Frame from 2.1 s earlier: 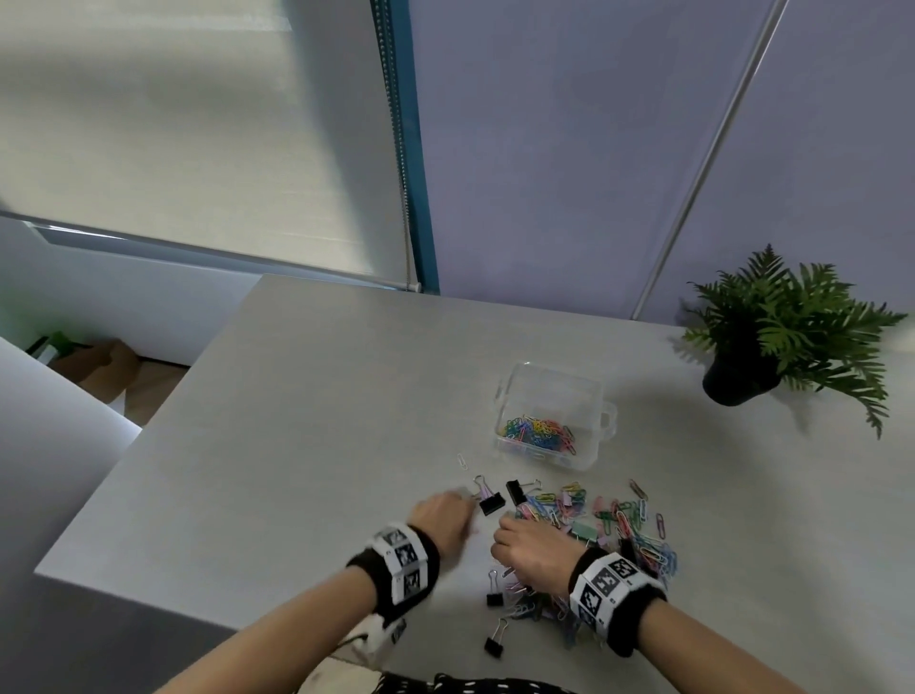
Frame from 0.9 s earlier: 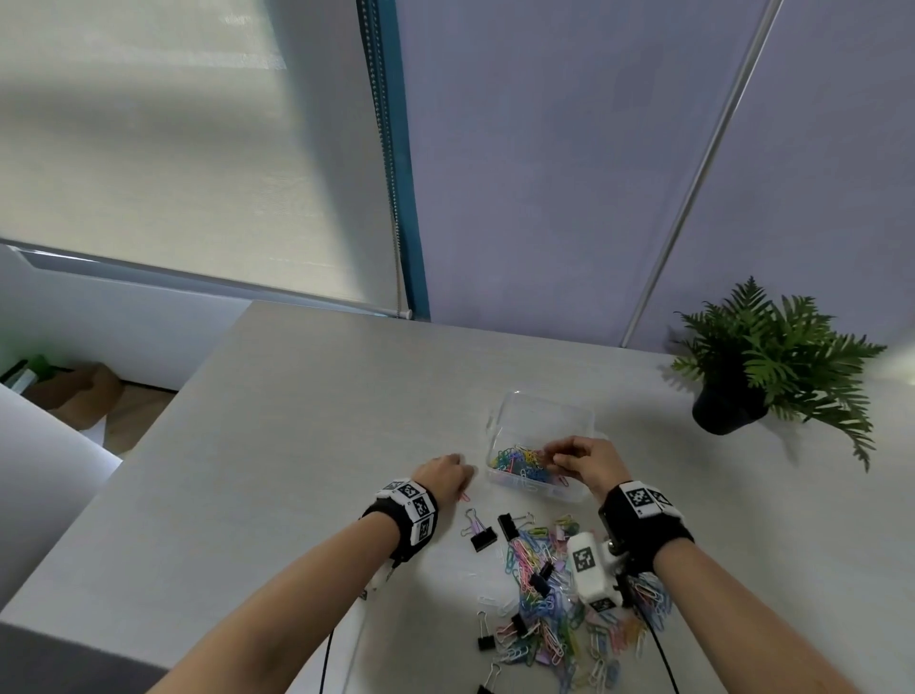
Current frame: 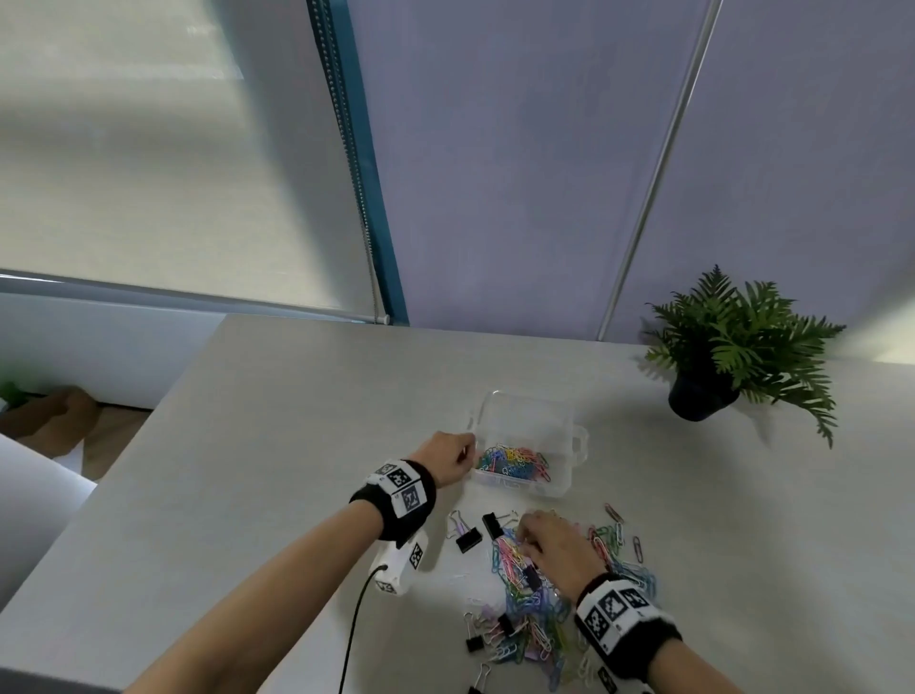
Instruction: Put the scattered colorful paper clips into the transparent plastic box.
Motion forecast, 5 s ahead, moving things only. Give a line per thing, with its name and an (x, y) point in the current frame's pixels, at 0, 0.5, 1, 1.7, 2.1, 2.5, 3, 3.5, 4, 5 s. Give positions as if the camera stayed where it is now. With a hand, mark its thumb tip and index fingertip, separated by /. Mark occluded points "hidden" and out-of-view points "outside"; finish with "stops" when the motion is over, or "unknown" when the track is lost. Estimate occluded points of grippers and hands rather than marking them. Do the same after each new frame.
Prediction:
left hand: (469, 452)/(466, 456) (482, 454)/(496, 454) (498, 560)/(522, 533) (493, 565)/(493, 556) (485, 512)/(485, 504) (484, 445)/(486, 439) (440, 490)/(457, 492) (460, 581)/(489, 545) (472, 578)/(495, 569) (479, 507)/(481, 501)
right hand: (520, 540)/(518, 539) (511, 549)/(514, 539) (546, 530)/(549, 524) (537, 456)/(540, 443) (521, 575)/(511, 548) (530, 568)/(511, 566) (517, 573)/(505, 573) (542, 472)/(538, 465) (518, 500)/(511, 496) (529, 559)/(527, 548)

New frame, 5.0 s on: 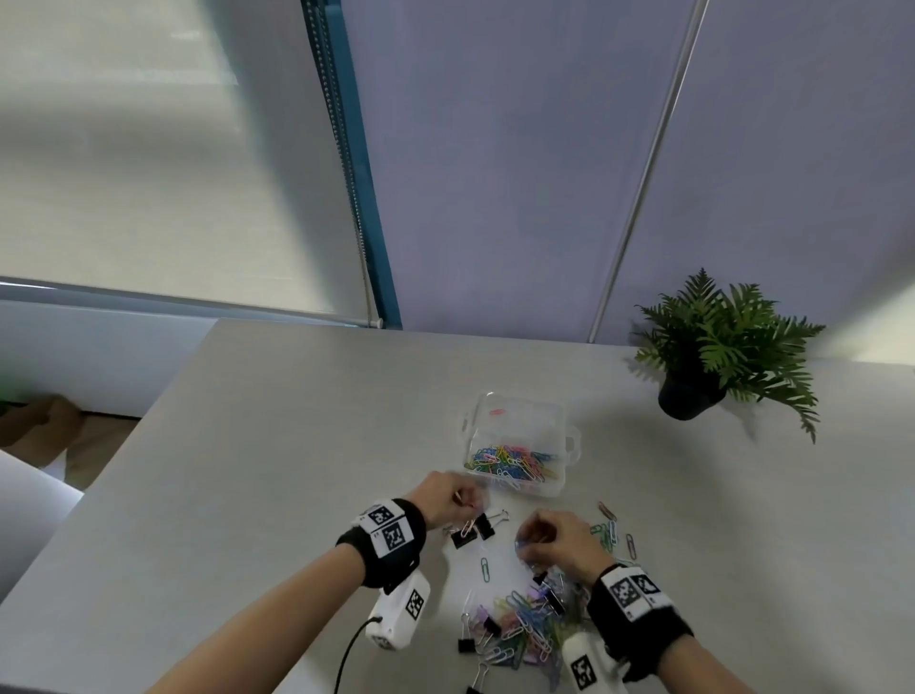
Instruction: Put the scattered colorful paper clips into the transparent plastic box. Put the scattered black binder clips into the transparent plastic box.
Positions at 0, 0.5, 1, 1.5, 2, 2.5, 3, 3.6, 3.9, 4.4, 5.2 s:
transparent plastic box: (518, 444) (518, 444) (499, 480) (487, 516) (496, 457) stops
pile of colorful paper clips: (529, 618) (529, 618) (529, 618) (529, 618) (529, 618) (561, 613) (526, 610) stops
black binder clip: (463, 537) (463, 537) (463, 537) (463, 537) (463, 537) (451, 577) hidden hidden hidden hidden hidden
black binder clip: (485, 527) (485, 527) (485, 527) (485, 527) (485, 527) (469, 551) (455, 574) (449, 575) (446, 575) stops
small black binder clip: (466, 645) (466, 645) (466, 645) (466, 645) (466, 645) (448, 645) (429, 644) hidden hidden hidden (429, 647)
left hand: (475, 508)/(476, 501) (476, 437)/(478, 424) (457, 476)/(448, 450) (440, 526)/(431, 488) (446, 471)/(441, 443) (527, 630)/(559, 583) (450, 618)/(478, 570) (501, 543)/(511, 521) (489, 545)/(496, 544) (483, 510)/(488, 506) (449, 468)/(474, 464)
right hand: (525, 558)/(523, 546) (529, 455)/(531, 445) (504, 423)/(494, 425) (481, 468)/(482, 464) (510, 471)/(511, 469) (589, 611)/(577, 524) (528, 592)/(511, 561) (546, 547)/(536, 524) (531, 555)/(531, 551) (510, 566)/(514, 549) (529, 478)/(532, 471)

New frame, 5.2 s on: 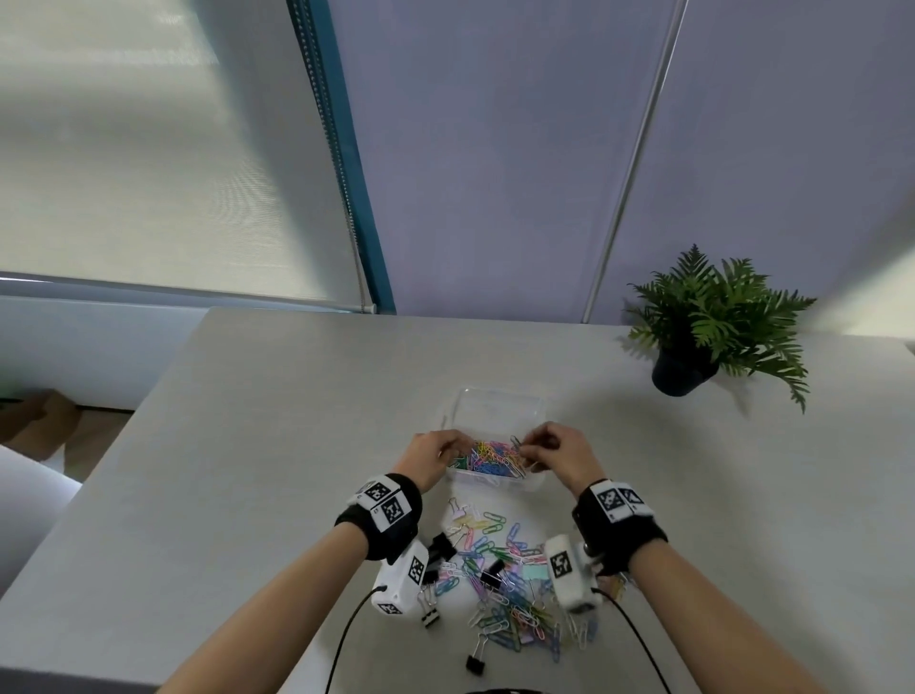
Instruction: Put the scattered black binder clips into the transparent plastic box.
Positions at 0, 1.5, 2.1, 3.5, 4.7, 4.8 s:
left hand: (446, 448)/(470, 443) (468, 622)/(485, 573) (492, 591)/(495, 597) (493, 480)/(507, 472) (513, 506)/(509, 503) (493, 466)/(491, 465)
right hand: (524, 455)/(528, 448) (557, 541)/(544, 526) (535, 496)/(532, 485) (563, 591)/(558, 574) (551, 504)/(550, 497) (544, 485)/(542, 478)

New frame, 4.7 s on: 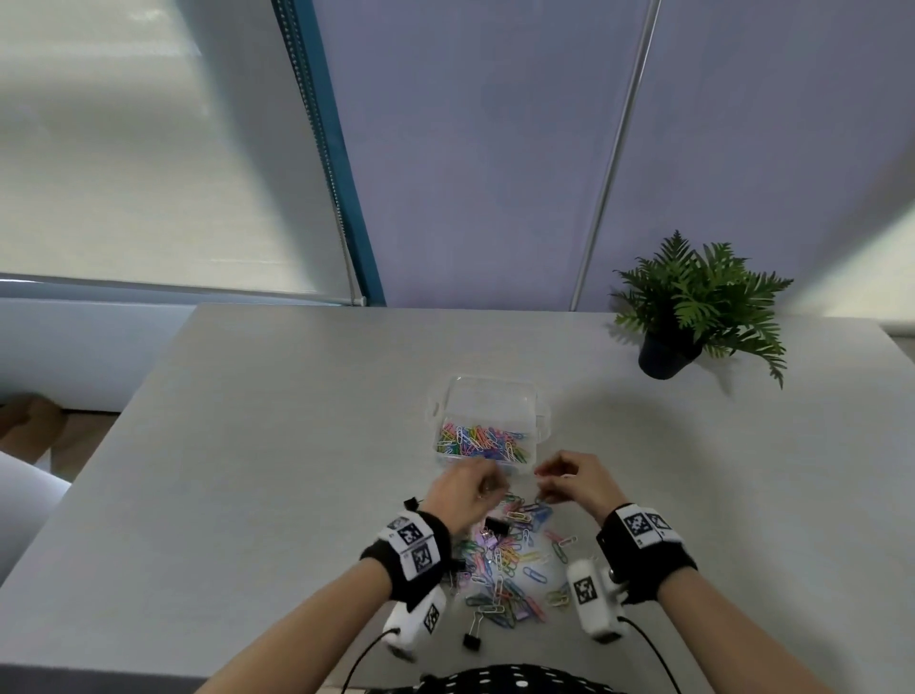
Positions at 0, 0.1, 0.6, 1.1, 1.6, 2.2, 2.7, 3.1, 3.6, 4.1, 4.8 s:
pile of colorful paper clips: (505, 561) (505, 561) (505, 561) (490, 531) (500, 522) (480, 526) stops
left hand: (505, 486)/(502, 485) (485, 449)/(483, 449) (468, 463)/(479, 445) (502, 607)/(526, 596) (494, 520)/(500, 520) (469, 443)/(478, 436) (438, 416)/(455, 416) (465, 464)/(485, 469) (474, 582)/(492, 577) (500, 578)/(500, 565) (465, 466)/(467, 457)
right hand: (543, 485)/(541, 477) (535, 466)/(533, 459) (538, 465)/(527, 456) (545, 596)/(543, 532) (543, 541)/(538, 533) (539, 513)/(537, 504) (522, 434)/(522, 429) (514, 441)/(505, 438) (573, 599)/(570, 573) (555, 561)/(548, 531) (548, 547)/(536, 539)

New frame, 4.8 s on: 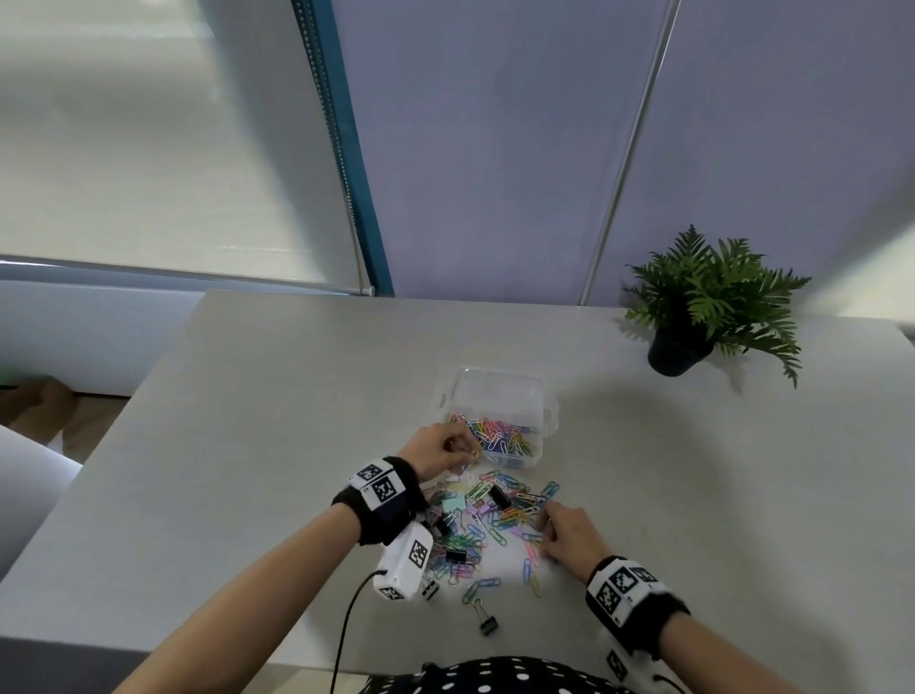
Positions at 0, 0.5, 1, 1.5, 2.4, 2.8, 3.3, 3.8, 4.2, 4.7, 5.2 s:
left hand: (472, 458)/(473, 450) (460, 423)/(473, 413) (474, 504)/(490, 507) (476, 524)/(497, 516) (511, 560)/(520, 539) (510, 484)/(514, 480) (474, 417)/(476, 410) (505, 508)/(519, 504) (501, 512)/(507, 506) (492, 483)/(495, 482) (472, 416)/(475, 413)
right hand: (552, 542)/(540, 533) (545, 537)/(541, 537) (530, 476)/(532, 469) (517, 426)/(514, 419) (563, 527)/(561, 520) (547, 495)/(545, 491) (527, 433)/(520, 425) (540, 563)/(552, 514) (546, 527)/(546, 519) (550, 524)/(550, 521) (520, 431)/(524, 431)

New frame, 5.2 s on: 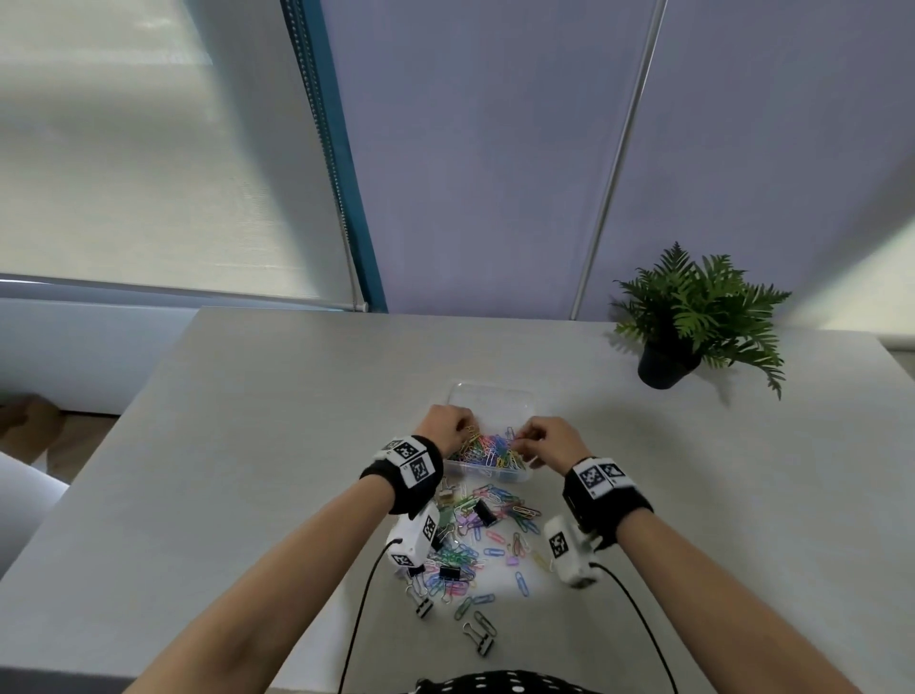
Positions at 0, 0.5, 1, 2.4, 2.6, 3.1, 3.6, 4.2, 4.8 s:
left hand: (465, 430)/(468, 427) (489, 513)/(504, 506) (493, 525)/(496, 517) (463, 430)/(474, 428) (452, 438)/(469, 435) (478, 578)/(488, 577) (474, 601)/(481, 611) (482, 596)/(486, 602) (474, 628)/(501, 588)
right hand: (512, 445)/(516, 444) (565, 528)/(572, 522) (516, 544)/(520, 511) (519, 444)/(518, 442) (537, 451)/(524, 452) (512, 589)/(530, 548) (523, 570)/(515, 558) (536, 582)/(534, 576) (554, 511)/(551, 505)

